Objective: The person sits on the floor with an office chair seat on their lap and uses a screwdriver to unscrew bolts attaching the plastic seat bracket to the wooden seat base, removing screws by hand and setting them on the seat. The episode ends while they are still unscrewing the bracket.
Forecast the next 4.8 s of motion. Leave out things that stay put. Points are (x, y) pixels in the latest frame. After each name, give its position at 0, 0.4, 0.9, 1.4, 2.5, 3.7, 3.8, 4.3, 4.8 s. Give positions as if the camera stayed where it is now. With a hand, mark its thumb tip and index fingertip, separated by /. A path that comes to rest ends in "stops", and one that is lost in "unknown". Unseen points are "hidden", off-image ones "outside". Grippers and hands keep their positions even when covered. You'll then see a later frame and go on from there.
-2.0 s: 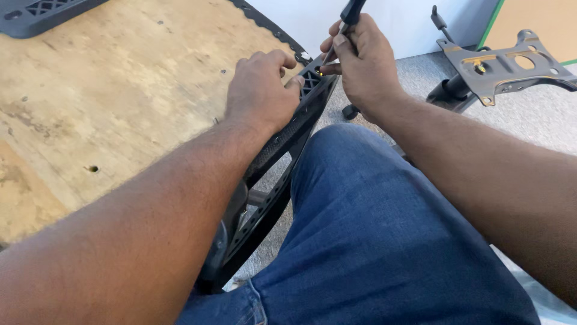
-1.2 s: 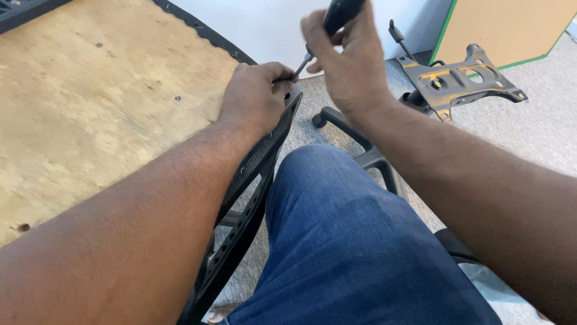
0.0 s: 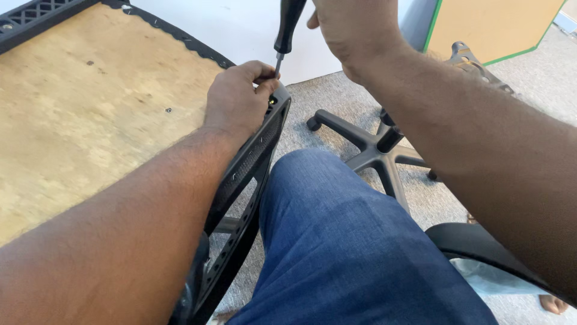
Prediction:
black-handled screwdriver: (285, 36) (287, 35) (295, 36) (297, 37) (300, 29) (298, 28) (305, 29) (307, 35) (298, 25)
left hand: (272, 80)/(274, 76) (274, 73)/(280, 68) (287, 76)/(289, 70) (292, 73)/(292, 64) (289, 69)/(290, 64) (286, 70)/(292, 67) (289, 71)/(287, 71) stops
right hand: (316, 8)/(318, 30) (314, 4)/(313, 18) outside/(314, 11) outside/(320, 7) (324, 2)/(328, 15) outside/(313, 9) (305, 4)/(313, 23) (291, 26)/(304, 26) (296, 26)/(295, 18)

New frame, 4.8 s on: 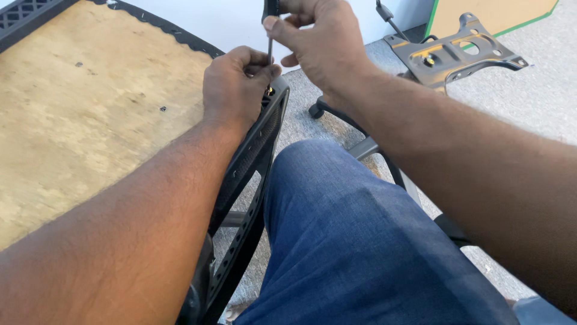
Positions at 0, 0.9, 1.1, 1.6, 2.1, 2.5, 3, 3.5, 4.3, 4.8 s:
black-handled screwdriver: (271, 20) (281, 14) (281, 8) (278, 25) (281, 14) (276, 11) (269, 11) (261, 26) hidden hidden
left hand: (275, 70)/(268, 66) (272, 67)/(276, 64) (276, 71)/(269, 66) (278, 73)/(266, 67) (269, 74)/(266, 66) (268, 62)/(273, 55) (268, 67)/(274, 68) (264, 65)/(264, 63) (254, 69)/(260, 63) (252, 68)/(254, 68)
right hand: (268, 22)/(268, 13) (269, 20)/(273, 5) (272, 17)/(281, 21) (278, 14)/(281, 11) (271, 22)/(278, 27) (270, 19)/(274, 16) (261, 35)/(267, 39) (259, 51)/(265, 41) (256, 48)/(262, 50) (252, 53)/(272, 64)

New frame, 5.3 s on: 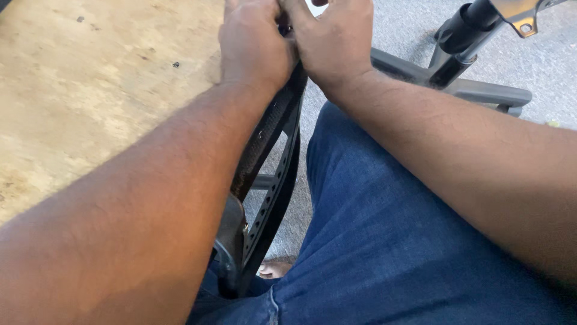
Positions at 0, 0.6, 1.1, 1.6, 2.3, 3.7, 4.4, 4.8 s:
black-handled screwdriver: hidden (305, 8) outside outside (159, 7) outside (98, 19) (215, 23)
chair seat with plywood base: (108, 69) (108, 69) (108, 69) (108, 69) (108, 69) outside (9, 114) (52, 93)
black plastic armrest with lattice bracket: (260, 140) (260, 140) (241, 128) (218, 153) (210, 159) (90, 83) (226, 59) (261, 113)
left hand: (298, 28)/(288, 17) (303, 24)/(283, 34) (141, 6)/(158, 6) (193, 132)/(199, 124) (177, 130)/(155, 120) (130, 159)/(126, 145) (131, 168)/(127, 151) (138, 157)/(136, 144)
right hand: outside outside/(324, 2) outside (248, 48)/(241, 28) (217, 54)/(216, 44) (125, 134)/(117, 107) (173, 62)/(184, 61) (245, 61)/(260, 83)

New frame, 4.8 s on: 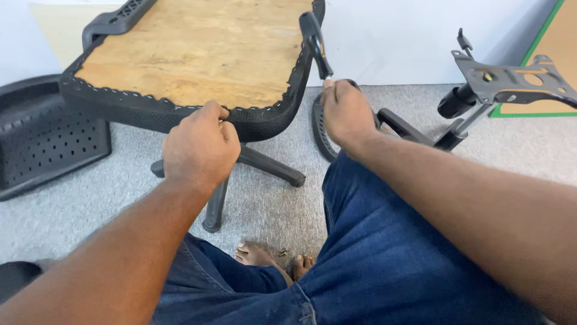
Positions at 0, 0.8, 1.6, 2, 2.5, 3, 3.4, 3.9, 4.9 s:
black-handled screwdriver: (316, 47) (309, 11) (252, 41) (263, 14) (265, 28) (291, 12) (165, 36) (49, 68) (33, 88)
chair seat with plywood base: (203, 54) (216, 68) (222, 55) (140, 87) (183, 74) (168, 64) (131, 81) (131, 75) (107, 99)
black plastic armrest with lattice bracket: (329, 122) (337, 107) stops
left hand: (224, 125)/(223, 116) (207, 144)/(200, 146) (241, 112)/(230, 103) (261, 68)/(256, 68) (186, 74)/(188, 71) (162, 114)/(158, 107) (181, 183)/(148, 146) (172, 200)/(125, 171) (113, 193)/(123, 179)
right hand: (329, 80)/(331, 101) (324, 45)/(324, 69) (281, 81)/(282, 98) (275, 26)/(274, 50) (288, 46)/(288, 57) outside outside (49, 85)/(18, 18) (38, 137)/(1, 65)

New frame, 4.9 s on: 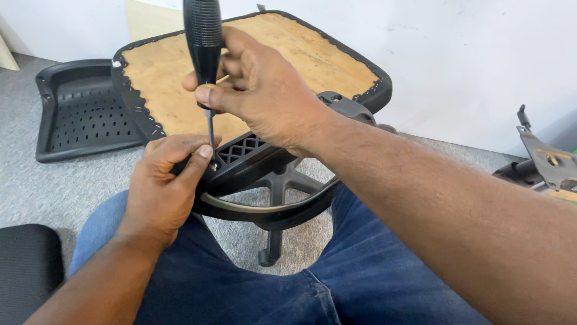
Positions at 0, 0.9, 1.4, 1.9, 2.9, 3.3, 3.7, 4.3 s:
black-handled screwdriver: (206, 60) (183, 57) (189, 56) (197, 51) (321, 37) (310, 44) (301, 45) (299, 35)
chair seat with plywood base: (248, 81) (248, 81) (248, 81) (248, 81) (234, 76) (258, 65) stops
left hand: (208, 152)/(217, 144) (210, 147)/(211, 140) (217, 146)/(210, 139) (218, 141)/(214, 130) (266, 135)/(258, 117) (293, 122)/(291, 114) (290, 117)/(296, 113) (297, 118)/(294, 113)
right hand: (199, 92)/(190, 40) (186, 97)/(184, 68) (192, 97)/(194, 74) (197, 87)/(196, 60) (314, 49)/(319, 17) (306, 61)/(308, 24) (288, 65)/(291, 42) (285, 62)/(299, 52)

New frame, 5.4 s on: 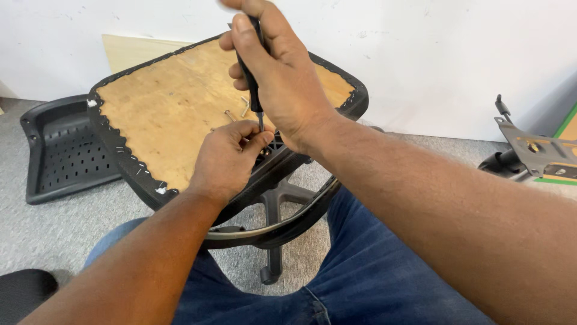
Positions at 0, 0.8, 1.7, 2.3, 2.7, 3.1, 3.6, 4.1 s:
black-handled screwdriver: (252, 76) (261, 76) (258, 70) (263, 92) (274, 66) (271, 61) (270, 72) (273, 76)
left hand: (270, 134)/(268, 133) (273, 144)/(268, 139) (271, 145)/(267, 142) (276, 146)/(268, 146) (272, 143)/(272, 136) (276, 146)/(276, 134) (272, 138)/(274, 137) (277, 133)/(279, 135)
right hand: (242, 32)/(228, 11) (256, 11)/(241, 29) (274, 6)/(240, 33) (261, 38)/(255, 51) (259, 52)/(260, 57) (273, 61)/(271, 61) (264, 93)/(269, 79) (280, 92)/(275, 81)

